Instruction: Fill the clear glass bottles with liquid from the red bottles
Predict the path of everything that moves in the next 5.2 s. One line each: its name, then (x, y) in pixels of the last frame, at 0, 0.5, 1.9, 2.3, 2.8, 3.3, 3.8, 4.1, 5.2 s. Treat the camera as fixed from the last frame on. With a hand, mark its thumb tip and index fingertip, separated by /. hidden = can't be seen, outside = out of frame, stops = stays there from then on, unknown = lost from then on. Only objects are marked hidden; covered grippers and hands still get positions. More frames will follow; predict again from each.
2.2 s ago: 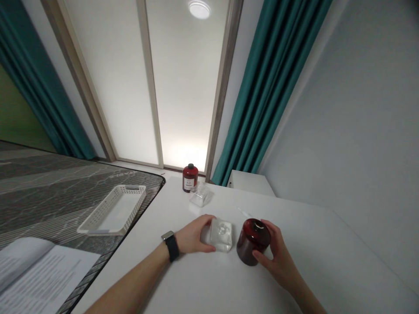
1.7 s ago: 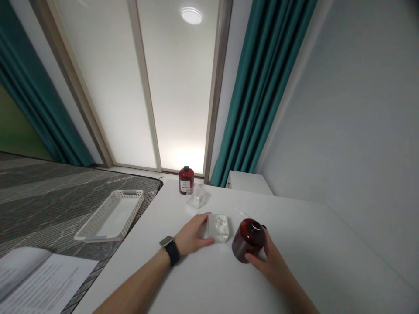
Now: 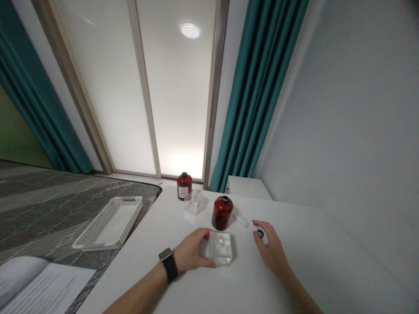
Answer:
small black bottle cap: (260, 234) (260, 234) (254, 225) (231, 194) (222, 194) stops
left hand: (213, 270)/(214, 236) (214, 216)/(211, 202) (223, 219)/(218, 200) stops
right hand: (255, 231)/(252, 224) (258, 235)/(260, 225) (254, 226)/(258, 230) (232, 196)/(233, 196) (225, 195)/(225, 197) (224, 196)/(217, 193) (223, 197)/(225, 200) (226, 190)/(221, 191) (228, 197)/(221, 198)

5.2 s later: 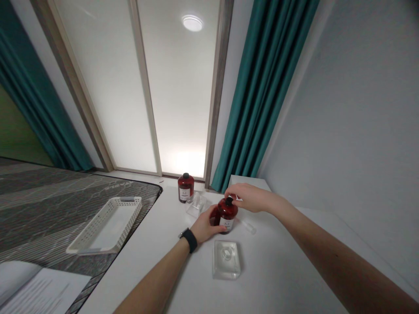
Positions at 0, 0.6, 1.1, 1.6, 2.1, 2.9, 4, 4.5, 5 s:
red bottle with white label: (227, 216) (226, 217) (226, 216) (225, 217) (226, 217) (223, 211) (164, 196) (166, 190) (169, 189)
small black bottle cap: (229, 200) (229, 200) (228, 200) (227, 200) (229, 201) (222, 188) (164, 181) (166, 176) (167, 175)
left hand: (228, 231)/(225, 206) (228, 231)/(225, 207) (228, 230)/(224, 208) (228, 230)/(224, 208) (228, 231)/(224, 208) (225, 221)/(221, 202) (168, 202)/(164, 192) stops
right hand: (234, 202)/(227, 203) (226, 202)/(228, 201) (228, 200)/(228, 201) (226, 200)/(227, 201) (241, 199)/(236, 194) (244, 226)/(240, 217) (237, 232)/(233, 227) stops

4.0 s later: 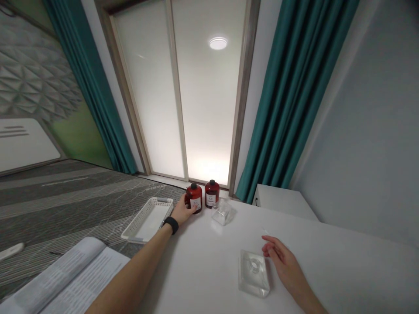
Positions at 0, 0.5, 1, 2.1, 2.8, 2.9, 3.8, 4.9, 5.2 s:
square clear glass bottle: (253, 272) (253, 272) (253, 272) (253, 271) (252, 267) stops
white pump top with tube: (280, 242) (280, 242) (280, 242) (280, 242) (288, 242) (288, 237) (279, 245) (255, 254) (254, 256)
left hand: (197, 205)/(193, 196) (199, 206)/(195, 194) (198, 206)/(193, 193) (252, 295)/(250, 246) (251, 285)/(250, 253) stops
right hand: (266, 245)/(262, 239) (268, 246)/(263, 240) (267, 246)/(263, 240) (304, 238)/(301, 235) (284, 240)/(288, 239) (289, 236)/(290, 238) (278, 243)/(274, 238) (252, 263)/(253, 256) (269, 278)/(249, 245)

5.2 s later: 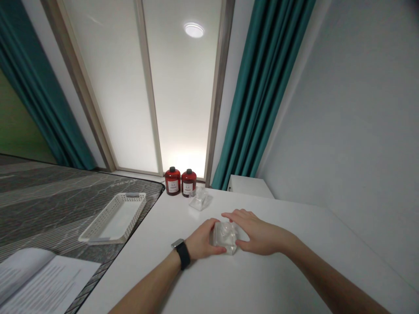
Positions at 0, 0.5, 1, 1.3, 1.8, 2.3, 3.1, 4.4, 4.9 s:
left hand: (226, 252)/(223, 227) (225, 253)/(222, 228) (225, 253)/(223, 224) (225, 253)/(223, 226) (227, 253)/(225, 227) (227, 253)/(227, 226) (227, 254)/(226, 227) (226, 256)/(226, 228) (225, 238)/(223, 222)
right hand: (237, 243)/(222, 221) (232, 231)/(225, 231) (231, 238)/(216, 222) (229, 237)/(214, 213) (229, 235)/(227, 227) (238, 228)/(224, 230) (230, 234)/(230, 229) (231, 237)/(229, 237) (245, 226)/(244, 215)

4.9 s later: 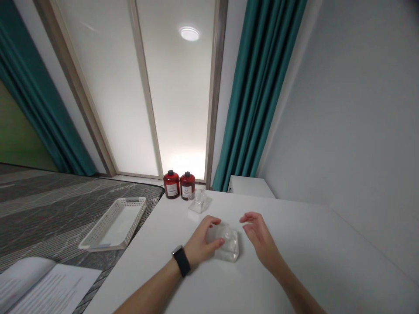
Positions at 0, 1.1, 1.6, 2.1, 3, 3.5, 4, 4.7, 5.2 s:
white pump top with tube: (227, 234) (227, 231) (227, 231) (227, 232) (227, 234) (230, 233) (229, 234) (235, 232) (236, 232)
left hand: (223, 240)/(221, 225) (231, 236)/(222, 234) (230, 236)/(222, 234) (233, 236)/(224, 237) (225, 256)/(222, 226) (227, 260)/(222, 237) (232, 258)/(222, 238) (232, 257)/(231, 227) (233, 257)/(230, 228)
right hand: (243, 227)/(242, 217) (226, 255)/(228, 229) (227, 256)/(228, 230) (227, 257)/(228, 230) (233, 252)/(231, 224) (224, 229)/(232, 229) (227, 234)/(226, 232) (241, 229)/(233, 232) (235, 231)/(233, 232)

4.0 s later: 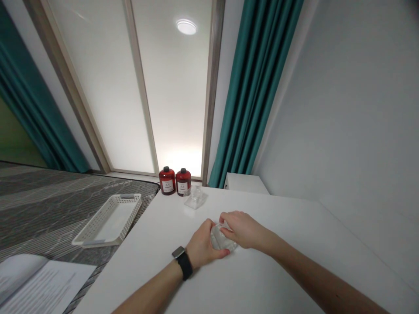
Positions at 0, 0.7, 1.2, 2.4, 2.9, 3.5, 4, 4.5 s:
square clear glass bottle: (223, 238) (229, 238) (228, 236) (224, 233) (224, 226) (231, 221) (264, 216) (295, 216)
white pump top with tube: (225, 228) (230, 226) (231, 226) (226, 225) (224, 219) (233, 212) (265, 209) (296, 210)
left hand: (227, 251)/(217, 232) (227, 250)/(226, 222) (228, 251)/(226, 223) (223, 250)/(219, 225) (217, 236)/(219, 214) (220, 236)/(227, 215) (252, 227)/(258, 211) (279, 223)/(288, 211)
right hand: (222, 228)/(222, 226) (235, 223)/(228, 227) (230, 225)/(228, 226) (233, 239)/(229, 217) (231, 237)/(228, 212) (236, 230)/(238, 211) (270, 223)/(269, 210) (292, 220)/(301, 213)

